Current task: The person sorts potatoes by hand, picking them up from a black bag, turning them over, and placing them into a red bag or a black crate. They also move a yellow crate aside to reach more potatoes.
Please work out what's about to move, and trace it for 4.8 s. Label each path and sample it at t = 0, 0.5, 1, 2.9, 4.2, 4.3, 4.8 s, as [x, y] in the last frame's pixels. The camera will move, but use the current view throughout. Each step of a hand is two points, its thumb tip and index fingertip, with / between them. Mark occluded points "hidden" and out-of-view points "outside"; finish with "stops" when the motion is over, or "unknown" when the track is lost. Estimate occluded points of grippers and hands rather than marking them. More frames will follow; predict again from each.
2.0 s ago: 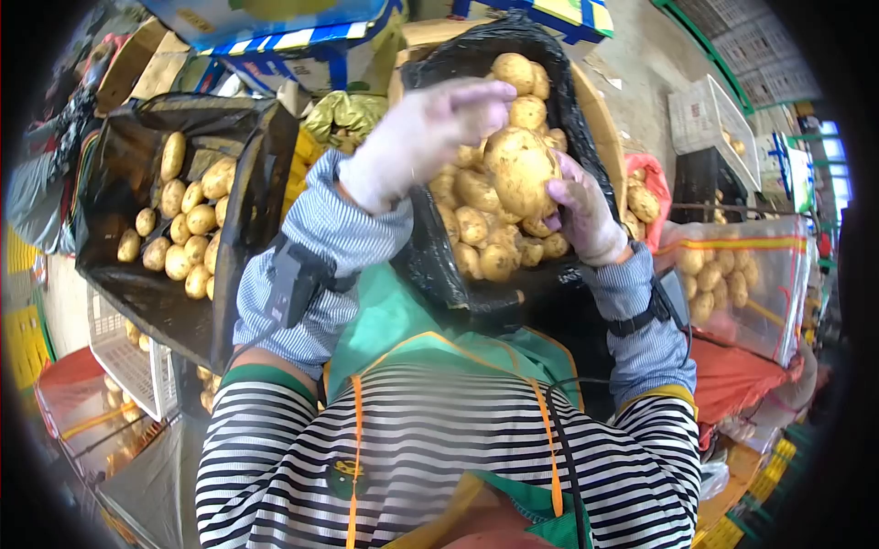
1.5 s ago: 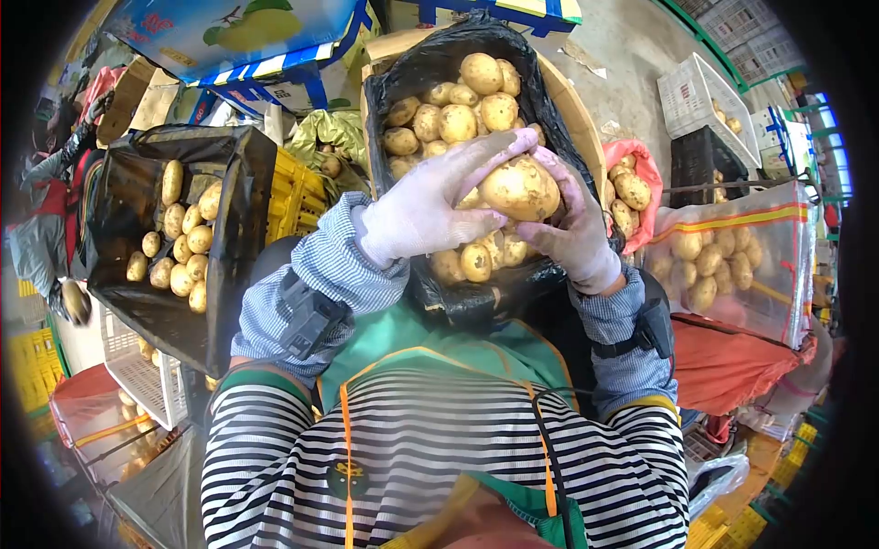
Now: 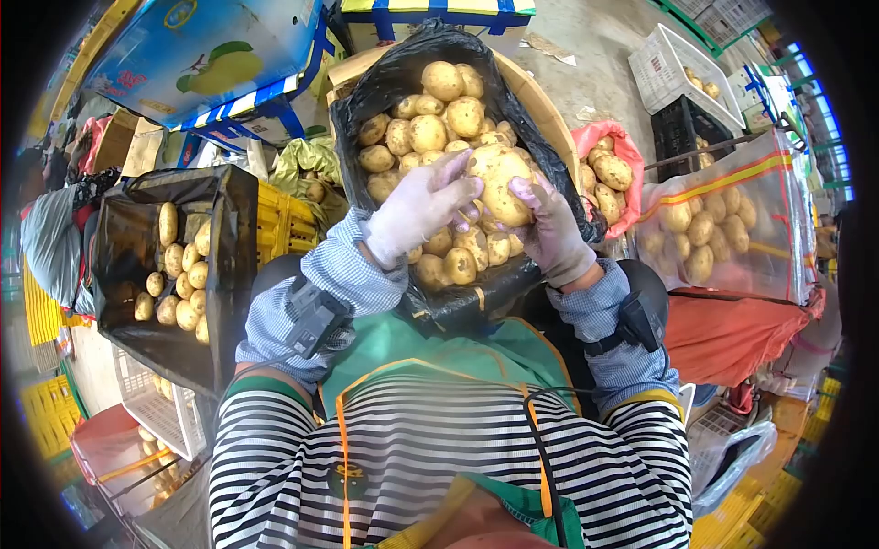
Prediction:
large yellow potato: [503, 184] [495, 179] [487, 195] [501, 189] hidden hidden hidden
mud-patched potato: hidden hidden hidden hidden [462, 136] [460, 144] [460, 212]
left hand: [482, 179]/[476, 157] [454, 165]/[469, 128] [474, 152]/[484, 147] [452, 134]/[468, 133] [387, 106]/[406, 97] [409, 128]/[423, 101] [446, 167]/[443, 164]
right hand: [517, 180]/[499, 170] [495, 188]/[496, 163] [473, 219]/[504, 162] [524, 173]/[483, 167] [476, 153]/[461, 106] [477, 170]/[462, 106] [461, 223]/[450, 172]

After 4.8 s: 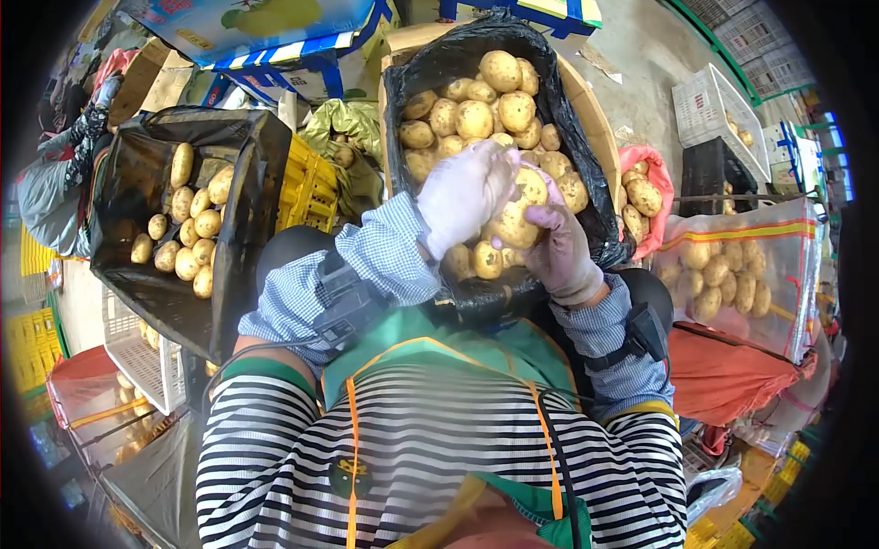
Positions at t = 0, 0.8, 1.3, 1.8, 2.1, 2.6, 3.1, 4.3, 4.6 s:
mud-patched potato: [516, 209] [546, 181] [546, 174] [544, 182] [553, 185] [538, 190] [551, 199] [548, 199] [651, 163]
left hand: [514, 160]/[507, 156] [543, 157]/[540, 147] [533, 181]/[535, 140] [507, 166]/[536, 153] [538, 176]/[545, 149] [514, 152]/[524, 136] [558, 219]/[560, 140] [527, 212]/[557, 146] [519, 148]/[513, 114]
right hand: [518, 220]/[513, 165] [576, 169]/[523, 165] [555, 167]/[549, 158] [547, 184]/[548, 157] [568, 198]/[554, 150] [544, 215]/[542, 152] [533, 235]/[582, 157] [545, 227]/[567, 163] [639, 172]/[652, 150]

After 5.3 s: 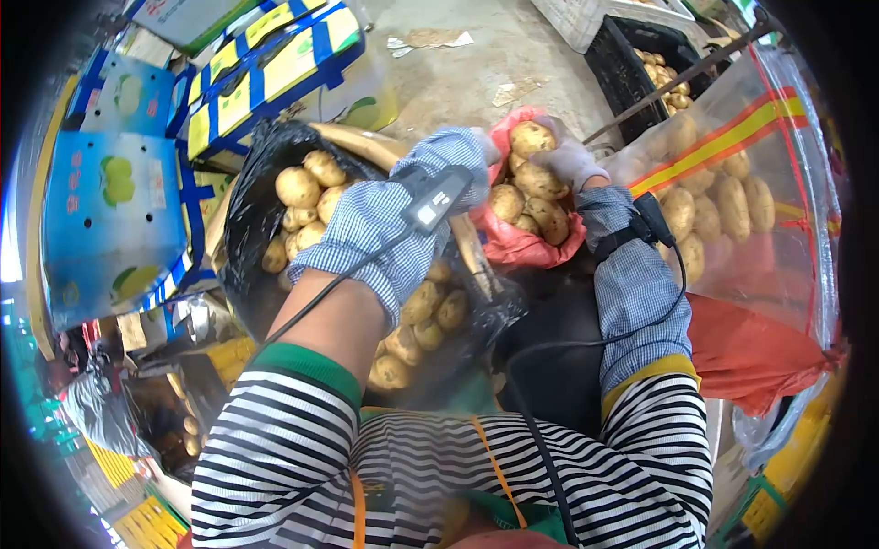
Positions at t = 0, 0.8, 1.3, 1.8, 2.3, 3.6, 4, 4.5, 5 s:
mud-patched potato: [532, 140] [538, 180] [517, 199] [514, 180] [504, 180] hidden hidden hidden hidden
red plastic bag: [530, 192] [524, 191] [531, 159] [515, 168] [526, 167] [500, 184] stops
large round potato: [297, 187] [297, 187] [297, 187] [297, 187] [297, 187] [285, 192] [232, 355] [273, 342] [275, 324]
left hand: [549, 125]/[564, 147] [487, 158]/[486, 158] [459, 127]/[467, 112] [467, 122]/[459, 122] [463, 122]/[452, 118] [212, 295]/[215, 284] [206, 387]/[194, 330] [258, 380]/[243, 313] [260, 370]/[234, 306]
right hand: [531, 153]/[538, 116] [555, 162]/[567, 168] [613, 82]/[620, 86] [548, 187]/[563, 177] [590, 162]/[598, 157] [268, 215]/[275, 173] [197, 345]/[205, 369] [245, 347]/[252, 336] [286, 340]/[271, 327]

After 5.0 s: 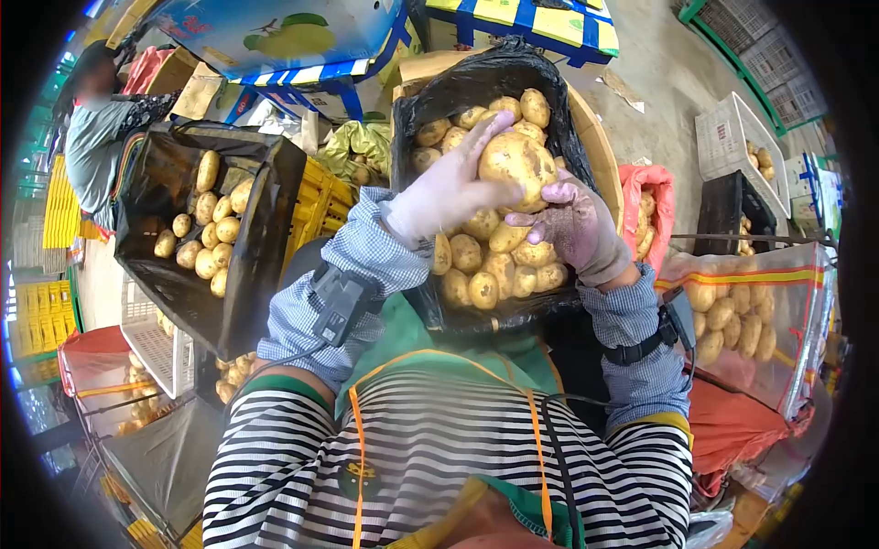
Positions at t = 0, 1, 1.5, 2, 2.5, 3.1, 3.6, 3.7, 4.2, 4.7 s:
large round potato: [516, 170] [457, 192] [486, 180] [483, 186] [494, 194] [499, 197] [499, 198] [497, 201] stops
left hand: [512, 188]/[514, 128] [435, 246]/[423, 153] [459, 211]/[459, 144] [441, 219]/[455, 153] [460, 219]/[469, 162] [465, 221]/[470, 168] [462, 223]/[473, 174] [467, 223]/[471, 172] [481, 211]/[452, 163] [452, 179]/[452, 180]
right hand: [551, 186]/[519, 168] [456, 252]/[468, 165] [479, 224]/[499, 144] [471, 227]/[490, 150] [479, 239]/[498, 164] [486, 242]/[504, 171] [483, 242]/[501, 171] [486, 241]/[501, 171] [477, 243]/[488, 179] [466, 244]/[477, 182]

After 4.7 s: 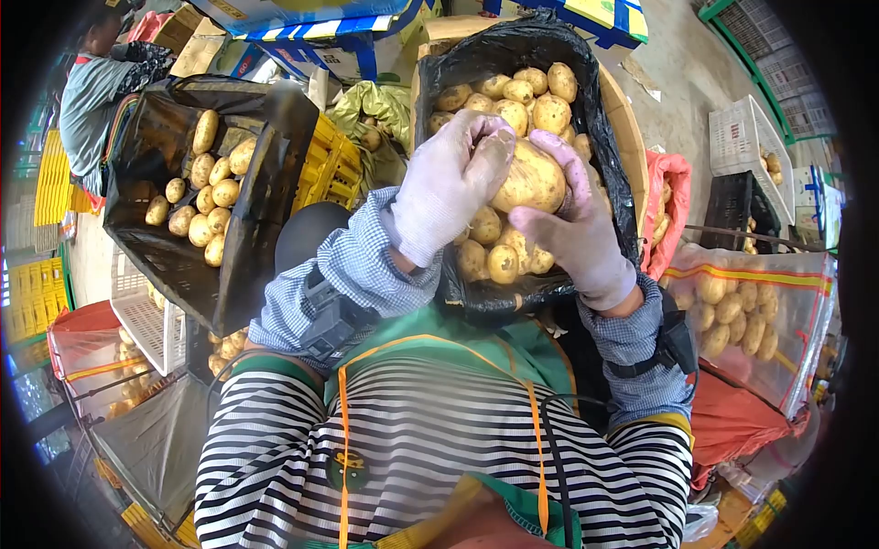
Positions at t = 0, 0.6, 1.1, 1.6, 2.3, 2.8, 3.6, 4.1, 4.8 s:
large round potato: [523, 176] [260, 91] [219, 143] stops
blotchy yellow potato: hidden hidden [510, 155] [508, 146] [545, 170] [537, 164] [441, 145] [247, 146] hidden
left hand: [504, 139]/[499, 141] [212, 106]/[239, 88] [436, 161]/[466, 147] [458, 197]/[488, 153] [565, 179]/[555, 146] [535, 208]/[535, 126] [411, 110]/[429, 105] [277, 65]/[312, 65] [535, 145]/[521, 91]
right hand: [515, 211]/[528, 145] [607, 138]/[568, 125] [511, 167]/[525, 142] [507, 129]/[503, 132] [586, 148]/[523, 154] [530, 184]/[544, 150] [521, 143]/[509, 158] [554, 151]/[558, 144] [568, 129]/[528, 129]

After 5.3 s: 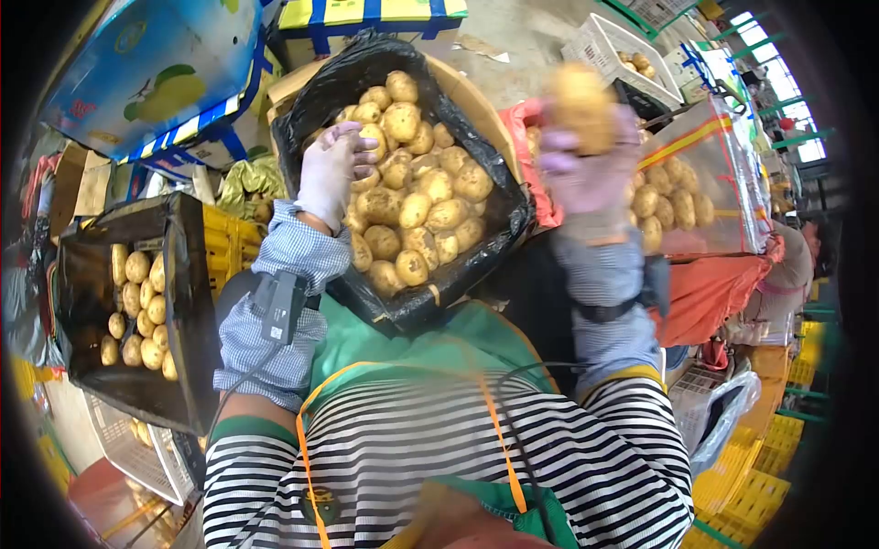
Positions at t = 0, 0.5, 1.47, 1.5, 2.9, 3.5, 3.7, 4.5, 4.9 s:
small oval potato: hidden hidden [430, 186] [425, 189] [417, 189] [433, 163] [416, 156] [105, 242] [123, 258]
left hand: [353, 131]/[358, 127] [342, 122]/[349, 119] [422, 204]/[424, 158] [425, 211]/[423, 158] [417, 212]/[422, 157] [397, 162]/[401, 144] [400, 169]/[407, 139] [106, 230]/[123, 209] [245, 132]/[257, 118]
right hand: [625, 111]/[567, 84] [565, 119]/[545, 119] [452, 146]/[409, 152] [451, 151]/[409, 154] [444, 188]/[427, 159] [418, 193]/[427, 136] [427, 178]/[418, 151] [428, 138]/[399, 177] [405, 154]/[423, 126]

